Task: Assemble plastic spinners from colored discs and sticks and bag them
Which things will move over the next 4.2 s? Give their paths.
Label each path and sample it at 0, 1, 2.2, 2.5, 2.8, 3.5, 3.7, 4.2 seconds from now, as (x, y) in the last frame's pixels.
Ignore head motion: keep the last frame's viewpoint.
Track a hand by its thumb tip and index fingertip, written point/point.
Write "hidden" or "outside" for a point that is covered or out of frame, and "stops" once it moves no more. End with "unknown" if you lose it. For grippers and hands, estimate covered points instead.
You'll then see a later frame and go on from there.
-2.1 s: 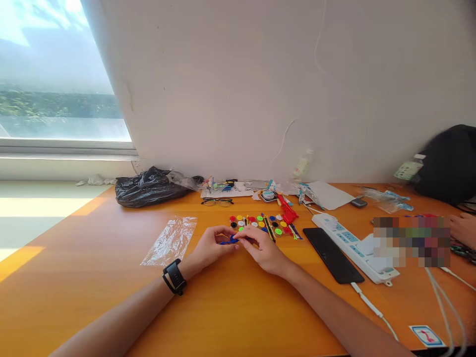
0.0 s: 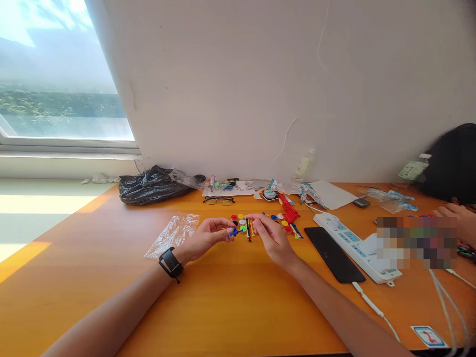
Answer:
blue plastic disc: (234, 232) (234, 229) (232, 227) (231, 228) (229, 225) (222, 213) (220, 215) (217, 232)
blue plastic stick: (234, 233) (234, 233) (232, 230) (230, 230) (225, 228) (220, 213) (218, 216) (220, 232)
left hand: (237, 232)/(238, 231) (236, 228)/(237, 227) (234, 229)/(235, 227) (233, 228)/(234, 223) (227, 223)/(228, 220) (210, 204)/(220, 210) (213, 204)/(220, 213) (228, 231)/(223, 239)
right hand: (254, 222)/(245, 219) (244, 232)/(235, 231) (249, 228)/(246, 244) (251, 223)/(249, 231) (251, 223)/(249, 227) (252, 222)/(248, 230) (251, 222)/(248, 231) (249, 232)/(247, 230)

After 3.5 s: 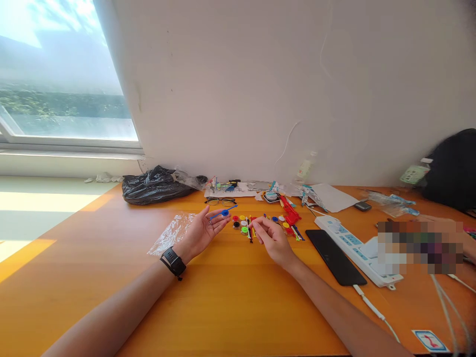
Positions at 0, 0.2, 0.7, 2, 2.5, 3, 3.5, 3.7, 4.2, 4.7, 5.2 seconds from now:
blue plastic disc: (225, 213) (223, 216) (219, 232) hidden hidden hidden (211, 237) stops
blue plastic stick: (225, 213) (223, 216) (225, 231) (214, 232) stops
green plastic disc: (245, 230) (245, 230) (245, 230) hidden (240, 244) (242, 244) hidden hidden hidden (242, 243) (236, 238)
green plastic stick: hidden hidden hidden hidden hidden hidden hidden hidden (253, 222) (252, 218) (241, 226)
left hand: (213, 205)/(223, 211) (216, 205)/(223, 213) (230, 232)/(225, 240) (240, 247)/(243, 247) (237, 245)/(237, 250) (239, 246)/(238, 250) (249, 255)/(250, 254) (249, 256)/(251, 253) (248, 256)/(253, 246) (240, 247)/(243, 248) (242, 243)/(243, 239)
right hand: (254, 223)/(251, 231) (253, 223)/(250, 232) (251, 233)/(249, 231) (249, 241)/(246, 237) (251, 232)/(250, 231) (253, 226)/(250, 230) (252, 224)/(250, 230) (252, 224)/(250, 229) (257, 219)/(252, 222) (259, 217)/(257, 221) (253, 227)/(249, 228)

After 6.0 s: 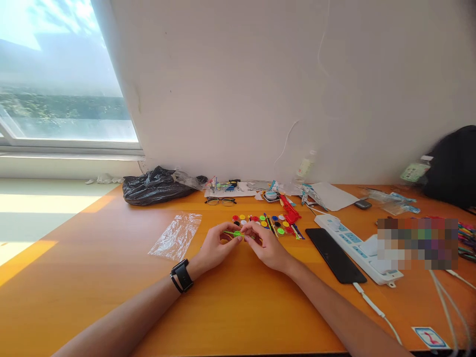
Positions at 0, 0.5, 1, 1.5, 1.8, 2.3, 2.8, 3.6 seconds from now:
green plastic disc: (237, 234) (238, 234) (237, 236) (238, 235) (240, 235) (237, 225) (227, 217) (217, 213)
green plastic stick: (235, 234) (232, 237) (233, 238) (235, 237) (236, 242) (238, 222) (227, 218) (218, 213)
left hand: (244, 236)/(244, 233) (242, 237)/(243, 234) (240, 238)/(241, 236) (242, 237)/(244, 233) (242, 233)/(241, 234) (238, 227)/(236, 226) (228, 216)/(227, 215) (224, 211)/(221, 212)
right hand: (245, 237)/(241, 235) (246, 236)/(241, 235) (245, 237)/(240, 233) (247, 235)/(243, 234) (249, 232)/(244, 232) (249, 233)/(255, 255) (252, 227)/(256, 254) (252, 227)/(254, 253)

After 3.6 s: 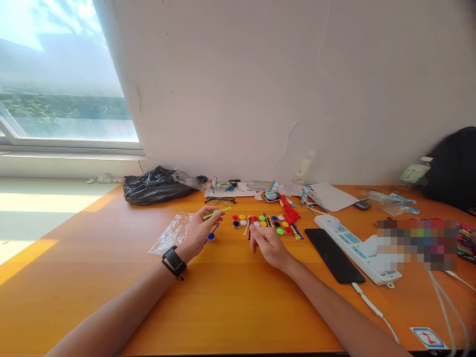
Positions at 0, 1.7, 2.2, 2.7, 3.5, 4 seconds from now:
green plastic disc: (216, 212) hidden hidden hidden (210, 222) (210, 222)
green plastic stick: (218, 212) hidden hidden (210, 221) stops
white plastic disc: (243, 222) (243, 222) (243, 222) (243, 222) (238, 249) (240, 254)
left hand: (223, 211)/(220, 212) (218, 231)/(221, 233) unknown

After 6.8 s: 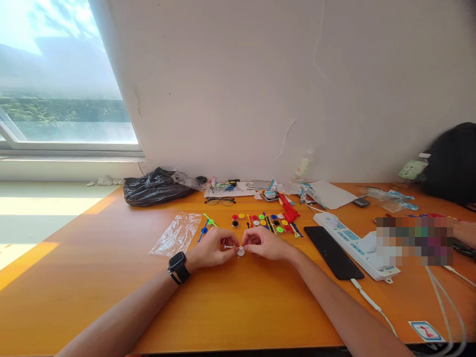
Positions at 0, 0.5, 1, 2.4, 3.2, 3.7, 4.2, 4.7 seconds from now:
white plastic stick: (235, 248) (236, 250) (239, 254) (245, 253) (243, 259) (244, 265) (250, 259) (228, 236)
left hand: (238, 249)/(236, 252) (240, 253)/(238, 254) (238, 256)/(237, 259) (242, 263)/(237, 259) (226, 228)/(230, 231) (250, 278)/(250, 261) (249, 278)/(249, 268) (231, 236)/(229, 227)
right hand: (244, 250)/(245, 249) (245, 252)/(245, 252) (246, 252)/(246, 251) (250, 233)/(250, 242) (255, 229)/(273, 260) (259, 221)/(263, 245) (257, 222)/(260, 246) (256, 224)/(260, 247)

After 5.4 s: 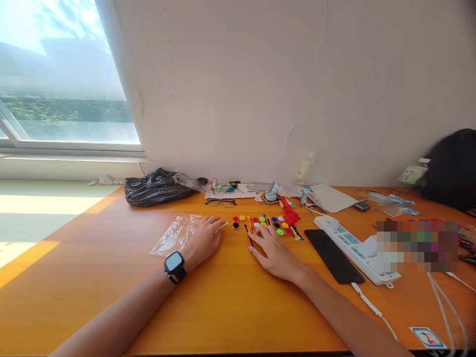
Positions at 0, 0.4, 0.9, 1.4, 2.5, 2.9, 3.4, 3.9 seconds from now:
black plastic disc: (236, 225) (236, 225) (236, 225) (229, 228) (241, 250) (242, 249) (241, 244) (242, 243)
left hand: (220, 229)/(228, 228) (221, 227)/(222, 230) (221, 227)/(227, 226) (224, 228)/(230, 221) (245, 257)/(245, 251) (246, 257)/(247, 253) (247, 255)/(248, 245) (248, 248)/(251, 244)
right hand: (252, 247)/(246, 237) (252, 245)/(245, 237) (254, 242)/(242, 235) (254, 243)/(242, 237) (253, 239)/(251, 236) (250, 240)/(250, 240) (254, 236)/(252, 231) (249, 243)/(245, 241)

